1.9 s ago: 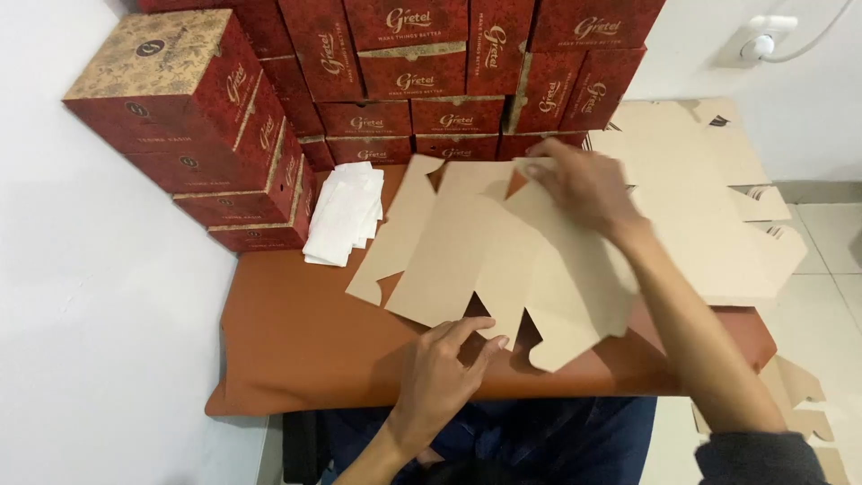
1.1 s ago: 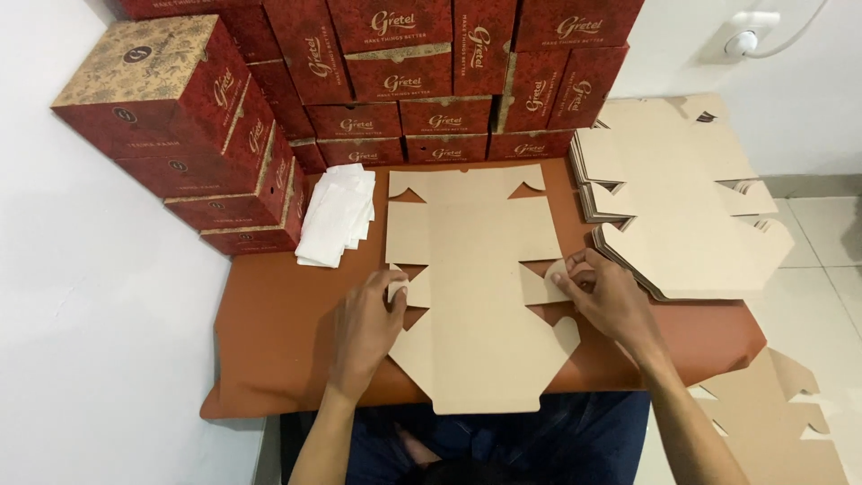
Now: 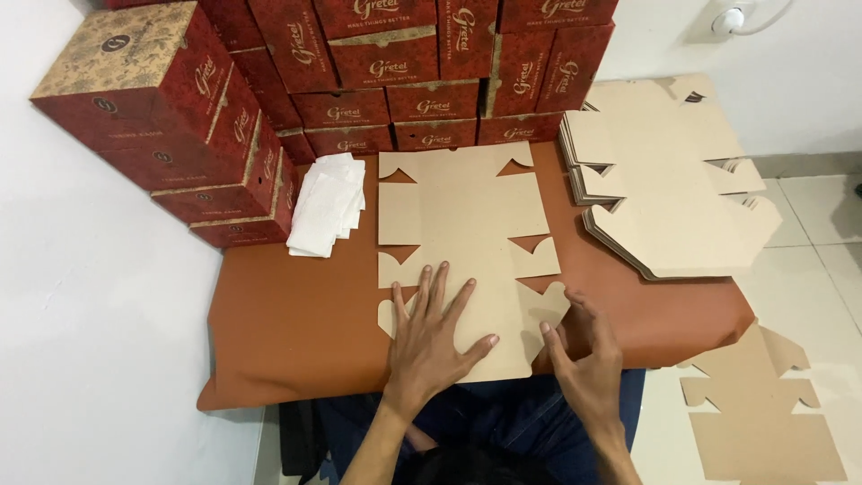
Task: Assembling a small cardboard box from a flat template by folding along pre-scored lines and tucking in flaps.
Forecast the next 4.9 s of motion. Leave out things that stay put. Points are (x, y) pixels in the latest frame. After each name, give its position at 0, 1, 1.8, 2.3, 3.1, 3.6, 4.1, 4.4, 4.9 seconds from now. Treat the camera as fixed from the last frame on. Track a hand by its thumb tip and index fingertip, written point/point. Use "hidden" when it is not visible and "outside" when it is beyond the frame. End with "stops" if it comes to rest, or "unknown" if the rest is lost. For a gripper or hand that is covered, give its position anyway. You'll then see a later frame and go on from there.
left hand: (495, 337)/(473, 278) (446, 329)/(413, 299) (468, 357)/(439, 309) (487, 362)/(456, 313) (476, 354)/(458, 316) (464, 346)/(455, 313) (417, 337)/(384, 291) (415, 344)/(428, 323) (455, 353)/(432, 332)
right hand: (546, 326)/(569, 294) (497, 340)/(489, 306) (501, 328)/(489, 311) (500, 329)/(490, 310) (498, 335)/(490, 311) (489, 358)/(494, 306) (528, 333)/(540, 289) (519, 344)/(502, 321) (493, 355)/(498, 332)

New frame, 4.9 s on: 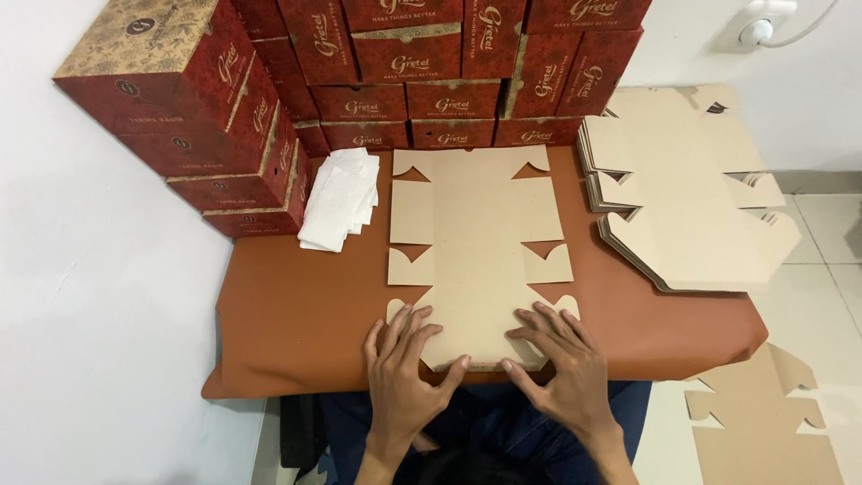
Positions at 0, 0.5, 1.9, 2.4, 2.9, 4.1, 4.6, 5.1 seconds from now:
left hand: (466, 356)/(443, 333) (468, 350)/(441, 334) (467, 338)/(464, 315) (465, 345)/(464, 314) (430, 310)/(430, 312) (482, 301)/(463, 270) (470, 297)/(463, 270) (463, 297)/(460, 271)
right hand: (503, 360)/(509, 336) (499, 353)/(511, 334) (549, 289)/(572, 261) (503, 293)/(504, 255) (499, 296)/(493, 264) (495, 293)/(488, 269) stops

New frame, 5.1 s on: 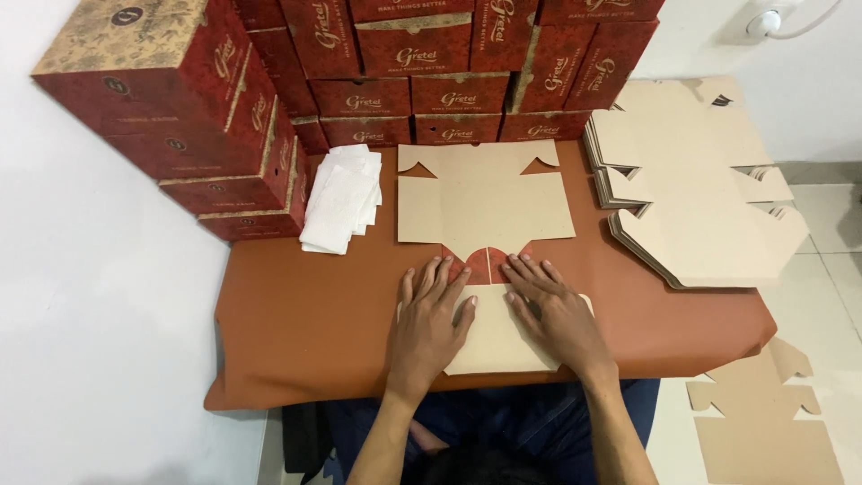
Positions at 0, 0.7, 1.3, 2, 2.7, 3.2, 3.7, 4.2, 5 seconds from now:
left hand: (475, 299)/(470, 271) (473, 302)/(470, 272) (473, 303)/(469, 271) (471, 293)/(444, 246) (461, 291)/(438, 246) (464, 292)/(463, 247) (458, 291)/(445, 251) (439, 285)/(404, 259) (438, 289)/(412, 266)

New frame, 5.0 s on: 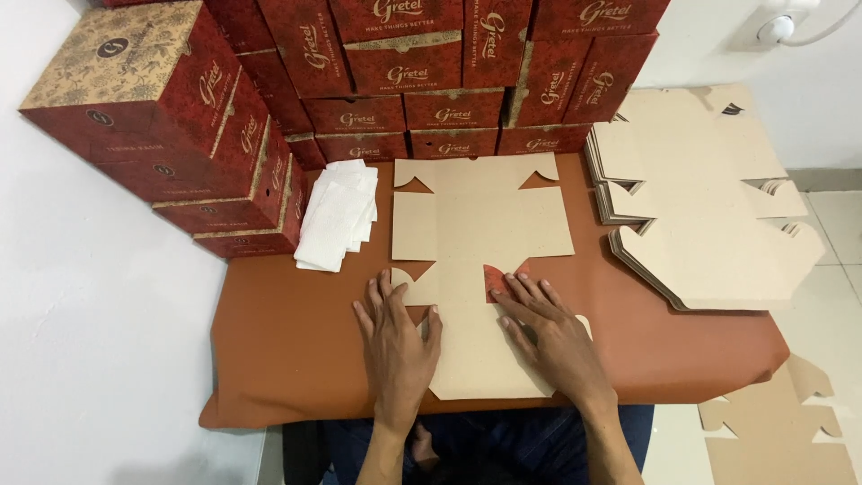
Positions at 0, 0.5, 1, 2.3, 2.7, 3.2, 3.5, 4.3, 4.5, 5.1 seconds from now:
cardboard box template: (482, 276) (482, 277) (483, 276) (486, 279) (489, 291) (492, 325) (494, 306) (481, 267) stops
left hand: (431, 311)/(405, 286) (431, 311)/(407, 286) (435, 312)/(427, 284) (459, 435)/(453, 327) (443, 419)/(456, 356) (432, 407)/(442, 408) (432, 333)/(439, 320) (435, 220)/(427, 202) (434, 220)/(426, 200) (434, 232)/(427, 202)
right hand: (504, 321)/(494, 292) (500, 322)/(493, 292) (545, 272)/(531, 257) (558, 421)/(542, 322) (557, 397)/(543, 344) (589, 405)/(550, 378) (589, 301)/(591, 290) (508, 255)/(539, 201) (505, 254)/(524, 205) (501, 261)/(516, 224)

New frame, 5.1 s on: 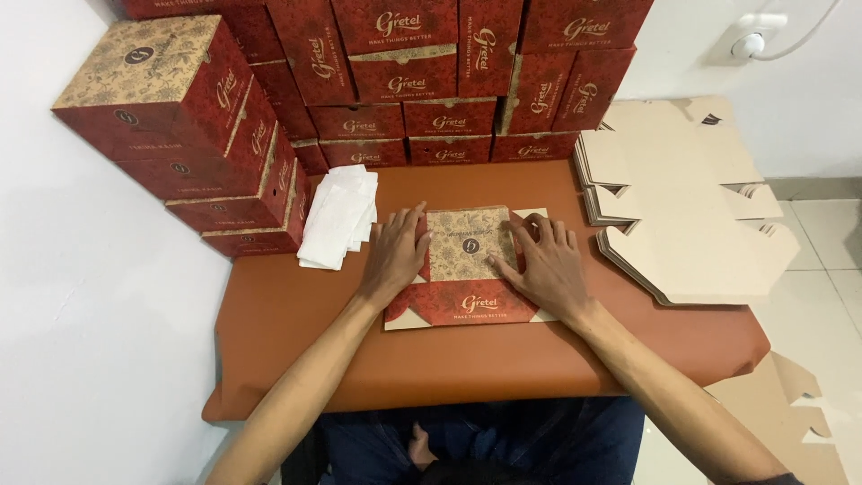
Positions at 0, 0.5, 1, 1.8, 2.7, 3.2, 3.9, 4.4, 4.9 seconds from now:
left hand: (430, 233)/(424, 205) (429, 238)/(434, 213) (441, 291)/(420, 224) (441, 268)/(418, 183) (423, 273)/(436, 235) (411, 281)/(437, 263) (384, 312)/(441, 284) (467, 315)/(474, 277) (483, 328)/(476, 284)
right hand: (494, 261)/(508, 226) (494, 258)/(506, 229) (514, 283)/(510, 225) (517, 255)/(528, 233) (519, 264)/(514, 253) (535, 277)/(514, 268) (525, 284)/(500, 274) (499, 295)/(492, 279) (503, 306)/(487, 278)

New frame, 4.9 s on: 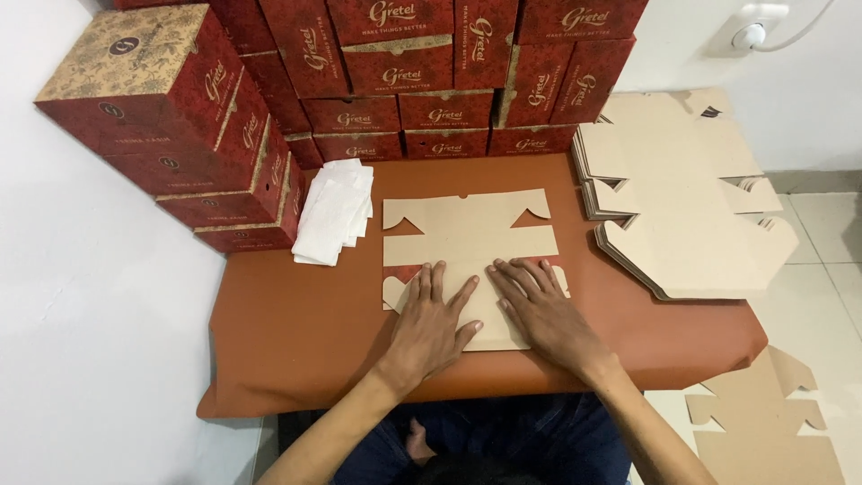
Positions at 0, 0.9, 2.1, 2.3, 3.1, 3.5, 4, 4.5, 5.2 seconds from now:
left hand: (481, 323)/(475, 278) (462, 333)/(473, 286) (458, 284)/(449, 245) (446, 283)/(461, 243) (423, 200)/(461, 177) (448, 287)/(450, 248) (455, 326)/(442, 278) (455, 327)/(446, 277) (402, 333)/(384, 314)
right hand: (501, 300)/(486, 273) (488, 242)/(474, 225) (515, 313)/(509, 301) (496, 345)/(486, 318) (476, 345)/(468, 319) (514, 333)/(519, 301) (537, 335)/(561, 308) (524, 358)/(543, 310) (505, 344)/(500, 333)

